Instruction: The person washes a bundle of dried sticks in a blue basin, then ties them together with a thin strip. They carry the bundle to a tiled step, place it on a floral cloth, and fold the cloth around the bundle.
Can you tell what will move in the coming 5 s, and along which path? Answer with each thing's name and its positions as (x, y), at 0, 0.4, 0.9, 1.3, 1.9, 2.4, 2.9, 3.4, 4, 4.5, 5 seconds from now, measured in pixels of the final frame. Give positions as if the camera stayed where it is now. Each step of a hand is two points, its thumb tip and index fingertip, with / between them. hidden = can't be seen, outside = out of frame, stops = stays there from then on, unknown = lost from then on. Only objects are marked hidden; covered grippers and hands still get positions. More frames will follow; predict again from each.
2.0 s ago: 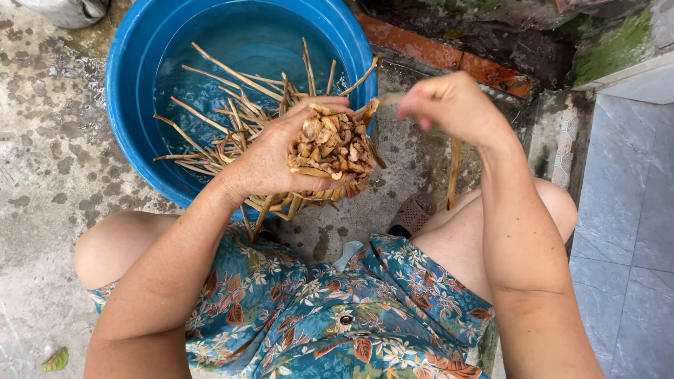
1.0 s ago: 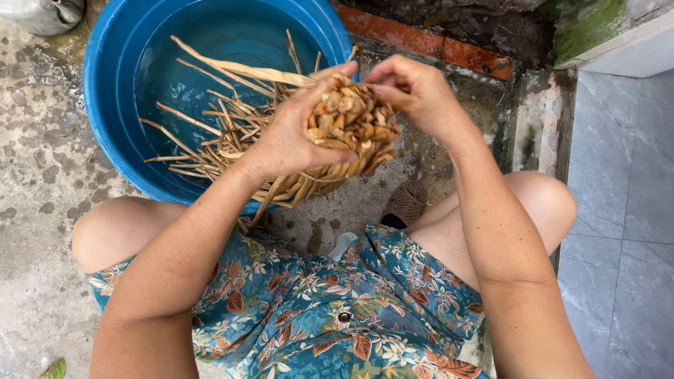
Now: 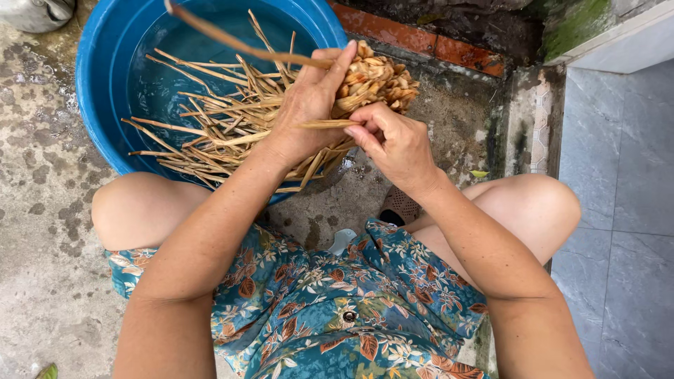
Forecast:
bundle of dried stalks: (300, 114) (300, 111) (303, 103) (304, 101) (301, 117) (310, 121) (302, 110) (318, 124) (335, 163) (331, 132) (347, 141)
thin tying strip: (326, 123) (343, 77) (368, 97) (366, 93) (345, 112) (306, 110) (297, 91) (310, 112) (325, 159) (312, 129) (339, 160)
left hand: (361, 128)/(352, 41) (352, 93)/(354, 64) (365, 89)/(358, 67) (359, 84)/(337, 43) (324, 83)/(316, 65) (278, 54)/(212, 9) (266, 43)/(196, 1) (283, 41)/(290, 10) (279, 79)/(301, 92) (257, 50)/(283, 69) (267, 73)/(295, 104)
right hand: (350, 129)/(358, 122) (356, 106)/(367, 101) (356, 79)/(356, 52) (343, 46)/(344, 37) (337, 84)/(351, 76) (318, 48)/(318, 56) (329, 2)/(314, 21) (350, 13)/(338, 27) (356, 46)/(347, 67) outside/(358, 22) outside/(392, 32)

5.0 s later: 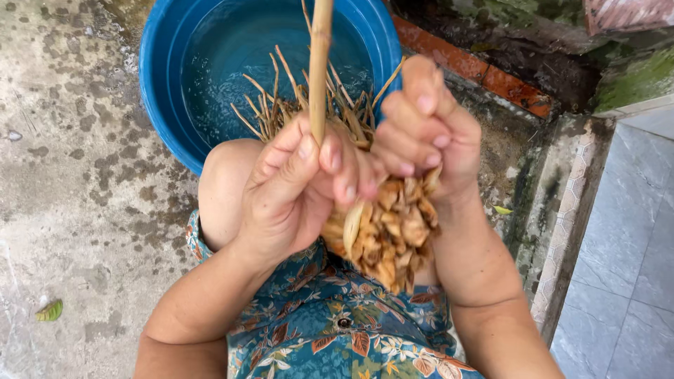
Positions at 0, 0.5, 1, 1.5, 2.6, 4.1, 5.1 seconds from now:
bundle of dried stalks: (363, 205) (335, 154) (346, 157) (342, 179) (350, 163) (354, 188) (346, 174)
thin tying strip: (353, 221) (372, 233) (361, 203) (355, 206) (427, 184) (342, 188) (351, 214)
left hand: (304, 140)/(323, 167) (336, 231)/(329, 257) (286, 243)/(303, 256) (360, 281)/(374, 273) (392, 251)/(416, 166) (374, 148)/(382, 154) (270, 210)/(282, 229)
right hand: (430, 86)/(424, 113) (387, 204)/(394, 229) (444, 117)/(435, 145) (450, 109)/(440, 127) (463, 189)/(450, 155) (469, 212)/(439, 211) (459, 278)/(443, 302)

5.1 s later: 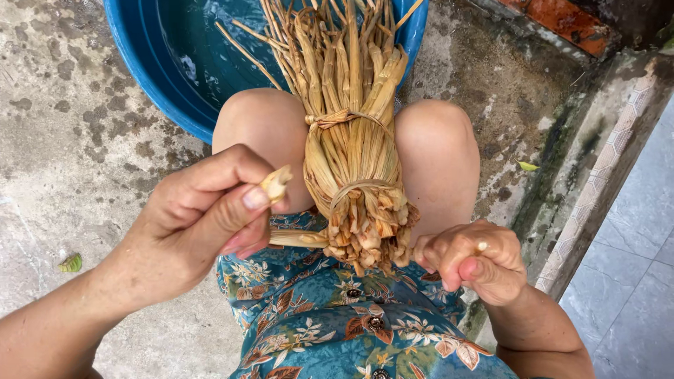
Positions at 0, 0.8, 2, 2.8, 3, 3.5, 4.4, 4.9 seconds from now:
bundle of dried stalks: (351, 142) (350, 141) (350, 145) (367, 118) (365, 122) (360, 138) (363, 144) (367, 141)
thin tying strip: (356, 189) (333, 151) (397, 144) (386, 143) (389, 145) (403, 144) (406, 145) (406, 136)
left hand: (259, 191)/(275, 211) (415, 99)/(412, 119) (391, 138)/(406, 131) (379, 139)/(369, 129) (378, 146)/(372, 133) (387, 142)/(403, 126) (399, 132)/(397, 116) (398, 151)/(393, 132)
right hand: (477, 262)/(455, 282) (446, 104)/(460, 89) (424, 132)/(426, 110) (435, 163)/(434, 156) (414, 160)/(412, 134) (416, 143)/(406, 119) (411, 134)/(417, 103) (414, 137)/(410, 128)

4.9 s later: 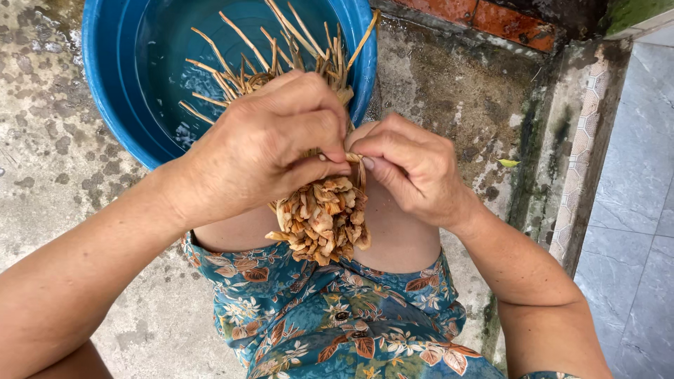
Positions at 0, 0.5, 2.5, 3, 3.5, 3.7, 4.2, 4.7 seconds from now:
bundle of dried stalks: (316, 168) (316, 154) hidden hidden hidden hidden (3, 29) (44, 58)
thin tying strip: (350, 159) (341, 175) hidden hidden hidden hidden hidden hidden
long loose dried stalk: hidden hidden (352, 130) (326, 87) (350, 48) (336, 42) (326, 41) (325, 41)
left hand: (339, 174)/(329, 158) (326, 179)/(311, 166) unknown
right hand: (364, 158)/(357, 151) (372, 189)/(363, 175) unknown

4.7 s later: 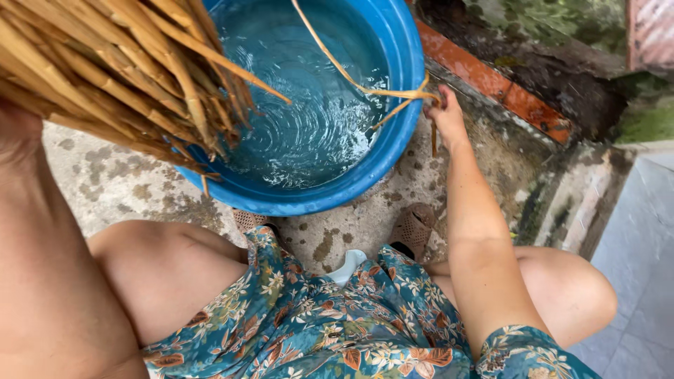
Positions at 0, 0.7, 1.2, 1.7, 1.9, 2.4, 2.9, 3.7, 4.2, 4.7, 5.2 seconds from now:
bundle of dried stalks: (105, 68) (203, 72) (359, 95) (394, 119) (381, 124) (263, 77) (220, 58) (304, 59) (422, 22) (462, 29) outside
thin tying strip: hidden hidden (574, 10) (568, 45) (553, 43) outside outside outside outside outside outside
long loose dried stalk: (366, 91) (423, 30) hidden hidden hidden (448, 26) (455, 30) hidden hidden hidden hidden
short loose dried stalk: (401, 105) (424, 59) hidden hidden hidden hidden hidden hidden hidden hidden hidden
left hand: outside/(8, 8) (155, 96)/outside (272, 152)/(319, 44) (287, 178)/(342, 79) (286, 181)/(344, 80) (184, 145)/(217, 16) (142, 153)/outside (188, 157)/(252, 4) (295, 106)/(331, 3) (359, 66)/outside outside
right hand: (419, 103)/(431, 74) (449, 31)/(456, 28) (427, 59)/(437, 29) (423, 26)/outside (422, 34)/outside (502, 44)/(499, 31) (526, 45)/(504, 12) (387, 21)/outside (418, 16)/outside outside outside

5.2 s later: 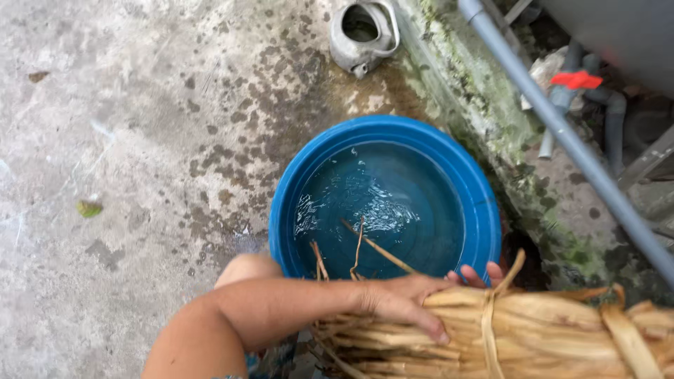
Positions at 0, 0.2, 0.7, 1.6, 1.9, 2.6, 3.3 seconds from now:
bundle of dried stalks: (521, 337) (521, 362) outside hidden hidden hidden hidden
thin tying strip: (630, 342) outside outside hidden hidden hidden hidden
left hand: (445, 339)/(469, 306) (444, 369)/(465, 327) outside unknown
right hand: (522, 297)/(499, 268) (551, 330)/(545, 291) outside unknown

